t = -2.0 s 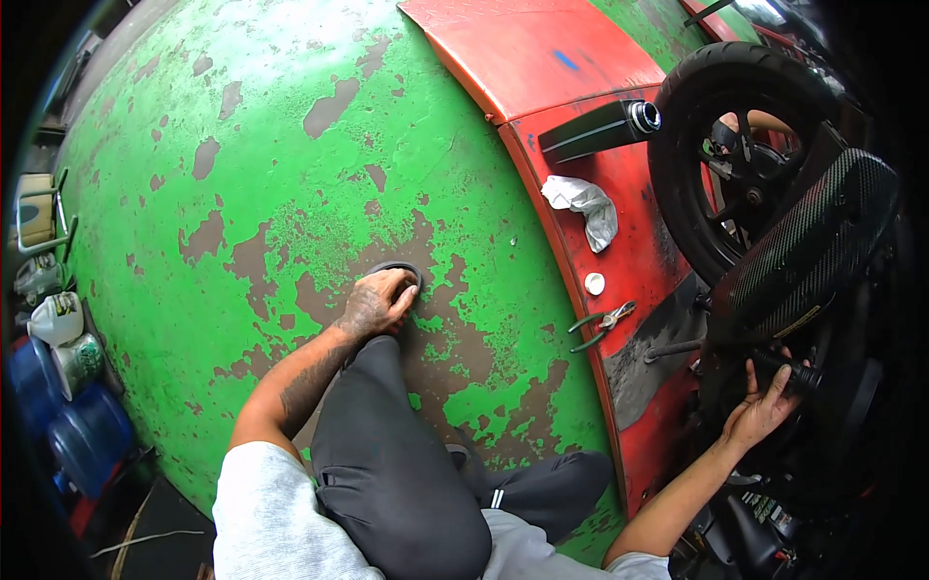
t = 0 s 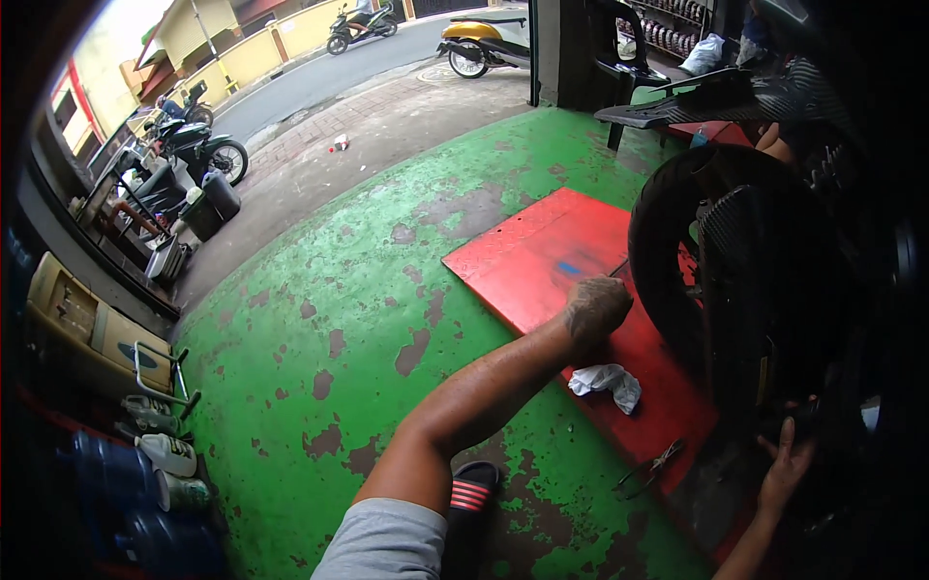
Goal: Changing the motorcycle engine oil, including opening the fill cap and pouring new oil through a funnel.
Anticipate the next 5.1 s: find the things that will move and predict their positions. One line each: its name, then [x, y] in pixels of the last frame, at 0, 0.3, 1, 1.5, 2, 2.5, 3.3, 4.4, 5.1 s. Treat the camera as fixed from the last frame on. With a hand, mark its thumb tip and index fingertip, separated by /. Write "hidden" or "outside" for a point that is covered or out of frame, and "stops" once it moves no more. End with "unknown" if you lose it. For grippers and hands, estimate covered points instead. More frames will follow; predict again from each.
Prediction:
black funnel with flexible spout: [849, 416] [851, 411] [850, 412] [849, 413] [852, 414] [854, 412] [847, 418] [797, 410] [849, 453]
left hand: [614, 312]/[607, 310] [618, 312]/[611, 299] [608, 304]/[605, 296] [610, 306]/[598, 302] [597, 326]/[592, 320] [596, 326]/[591, 322] [601, 320]/[588, 321] unknown

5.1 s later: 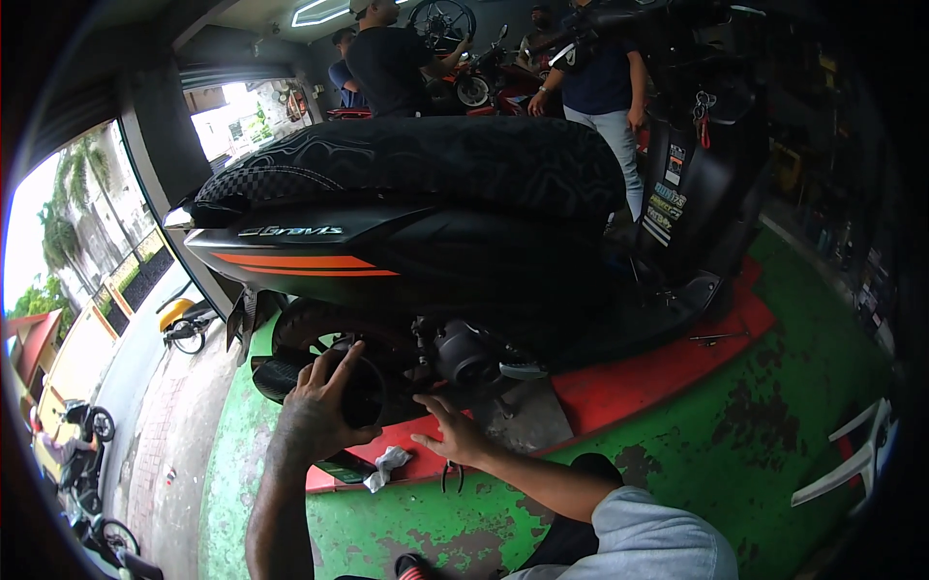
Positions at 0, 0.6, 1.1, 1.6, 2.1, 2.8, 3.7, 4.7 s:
black funnel with flexible spout: [360, 391] [363, 382] [358, 379] [352, 370] [339, 405] [323, 414] [329, 420] [335, 434]
left hand: [375, 436]/[360, 344] [368, 419]/[359, 335] [366, 416]/[357, 329] [366, 408]/[348, 318] [366, 429]/[311, 364] [357, 431]/[287, 382] [350, 438]/[285, 386] [355, 453]/[293, 394]
right hand: [416, 437]/[418, 399] [487, 525]/[484, 511] [490, 535]/[486, 521] [485, 537]/[481, 524] [488, 537]/[484, 524] [505, 534]/[504, 524] [432, 386]/[424, 398] [436, 398]/[434, 407]

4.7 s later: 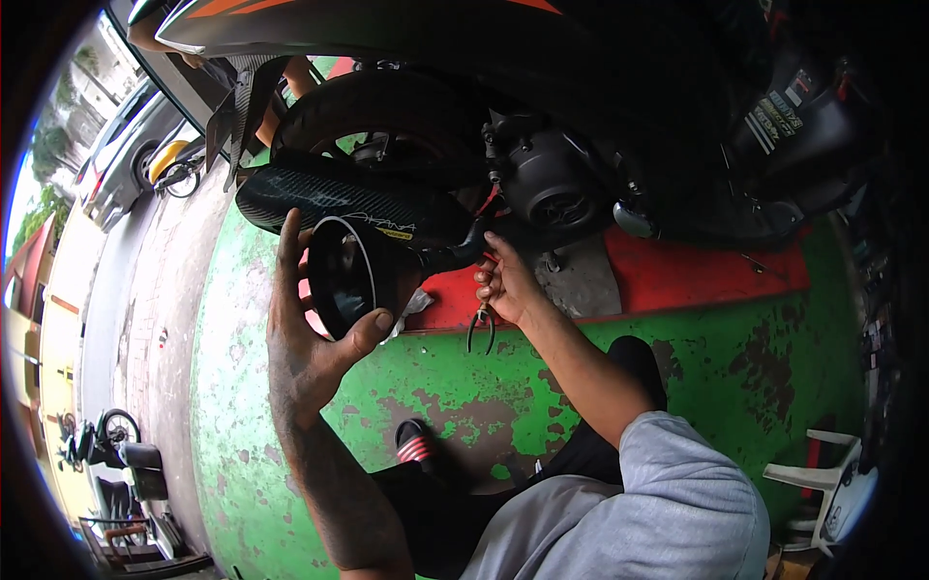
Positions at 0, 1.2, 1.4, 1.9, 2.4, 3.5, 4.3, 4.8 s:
black funnel with flexible spout: [353, 277] [377, 299] [414, 313] [514, 319] [607, 316] [628, 330] [612, 346] [586, 302]
white rag: [414, 304] [414, 304] [414, 304] [414, 304] [412, 304] [541, 361] [563, 367] [563, 359]
oil fill cap with dipstick: hidden hidden hidden hidden hidden hidden [482, 317] [472, 243]
left hand: [400, 317]/[295, 215] [423, 349]/[341, 234] [452, 362]/[387, 252] [440, 310]/[419, 275] [418, 312]/[415, 305] [503, 341]/[522, 337] [482, 317]/[471, 324] [470, 248]/[458, 254]
right hand: [490, 233]/[483, 244] [480, 260]/[481, 259] [495, 301]/[498, 277] [534, 359]/[533, 330] [574, 360]/[580, 340] [557, 327]/[567, 309] [603, 344]/[581, 333] [557, 333]/[568, 309]

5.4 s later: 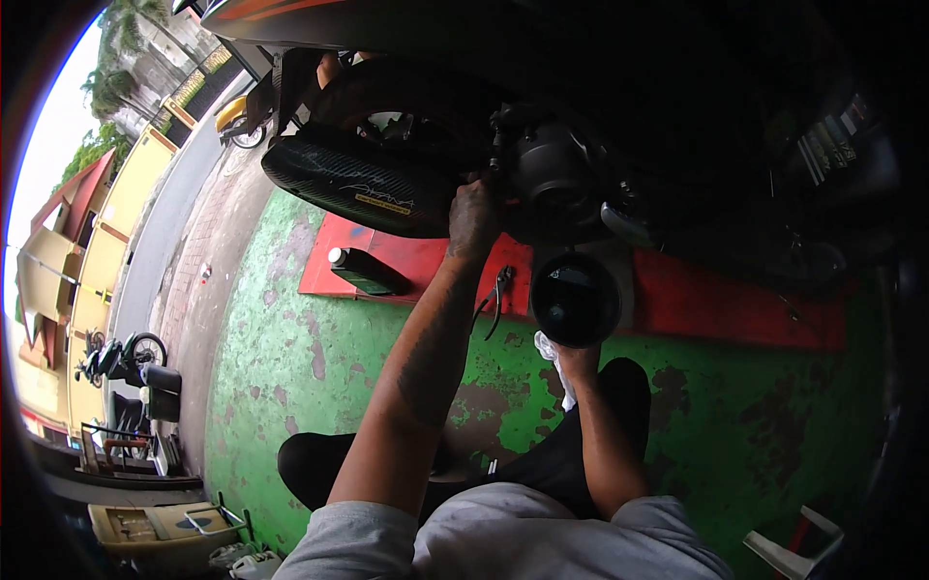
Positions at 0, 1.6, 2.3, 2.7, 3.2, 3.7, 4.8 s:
black funnel with flexible spout: [575, 300] [556, 297] [569, 296] [574, 295] [580, 296] [601, 297] [605, 307]
left hand: [502, 192]/[498, 182] [495, 193]/[484, 187] [499, 188]/[487, 185] [498, 194]/[492, 190] [512, 199]/[506, 193] [530, 199]/[523, 185] [497, 313]/[486, 303]
right hand: [545, 329]/[568, 304] [541, 330]/[558, 310] [545, 326]/[559, 307] [546, 327]/[560, 308] [549, 326]/[561, 313] [559, 325]/[567, 316] [561, 334]/[573, 323]

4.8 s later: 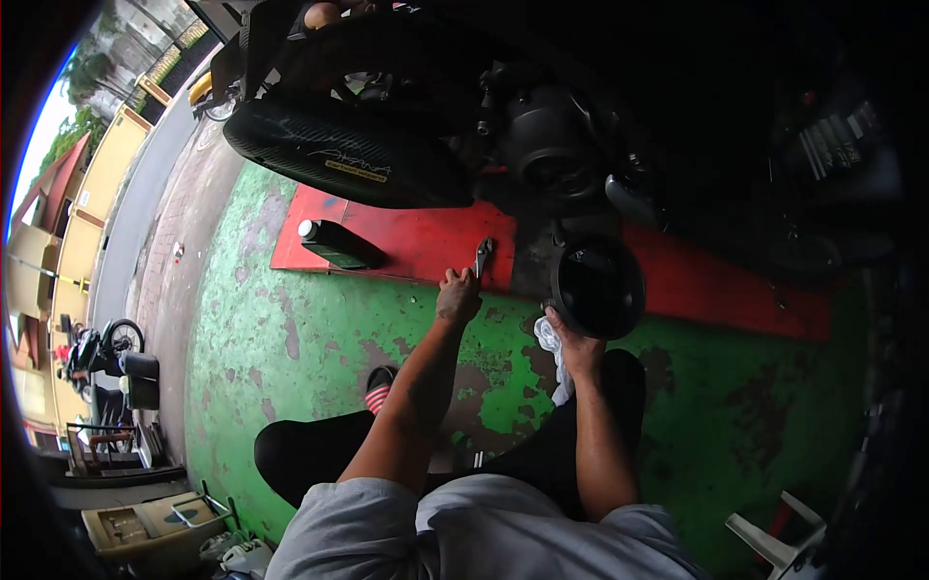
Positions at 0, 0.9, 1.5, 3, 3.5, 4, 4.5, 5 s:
black funnel with flexible spout: [598, 287] [570, 262] stops
white rag: [552, 351] [542, 336] [548, 337] [545, 336] [541, 328] [547, 333] [543, 332] [539, 332]
dark-handled pliers: [479, 264] [498, 196] [521, 179] [510, 185] [504, 187] [503, 193] [500, 193] [492, 201]
left hand: [481, 288]/[469, 277] [482, 182]/[500, 196] [508, 178]/[510, 191] [508, 205]/[496, 204] [530, 217]/[486, 200] [515, 220]/[501, 202] [522, 218]/[475, 172] [498, 241]/[471, 171]
right hand: [551, 313]/[563, 302] [536, 299]/[546, 288] stops

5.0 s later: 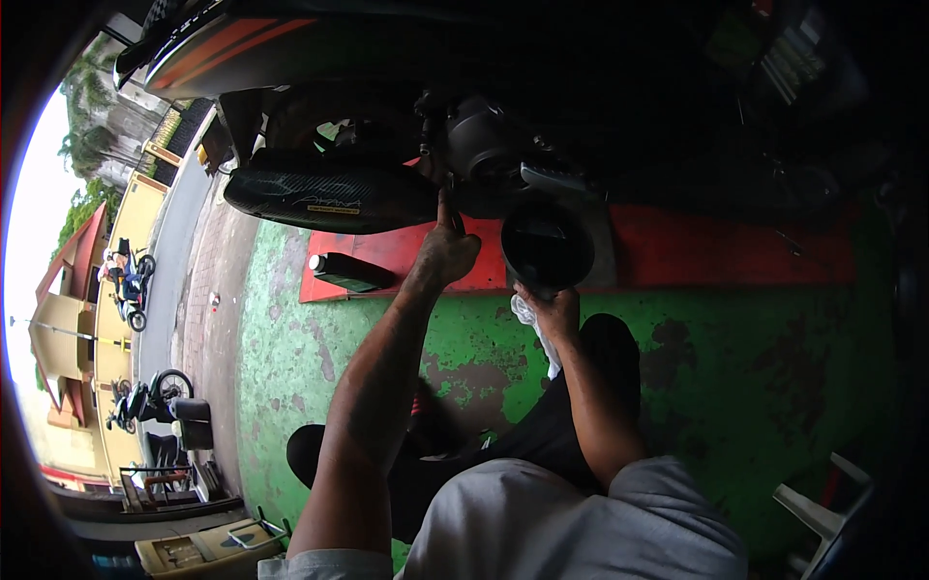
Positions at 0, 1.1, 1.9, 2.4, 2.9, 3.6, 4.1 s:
black funnel with flexible spout: [547, 246] [518, 374] [245, 304] [108, 287] [126, 317] [123, 394] [109, 424]
white rag: [530, 322] [499, 472] [223, 408] [129, 435] [196, 499] [194, 497] [184, 499]
dark-handled pliers: [454, 210] [447, 284] hidden hidden hidden hidden hidden
left hand: [469, 244]/[436, 187] [454, 322]/[428, 298] [231, 471]/[286, 466] [129, 450]/[135, 444] [188, 499]/[201, 502] [188, 497]/[200, 504] [180, 502]/[189, 505]
right hand: [519, 288]/[530, 277] [524, 281]/[543, 261] [220, 385]/[223, 335] [116, 348]/[126, 340] [130, 347]/[134, 339] [126, 397]/[123, 394] [113, 435]/[114, 438]

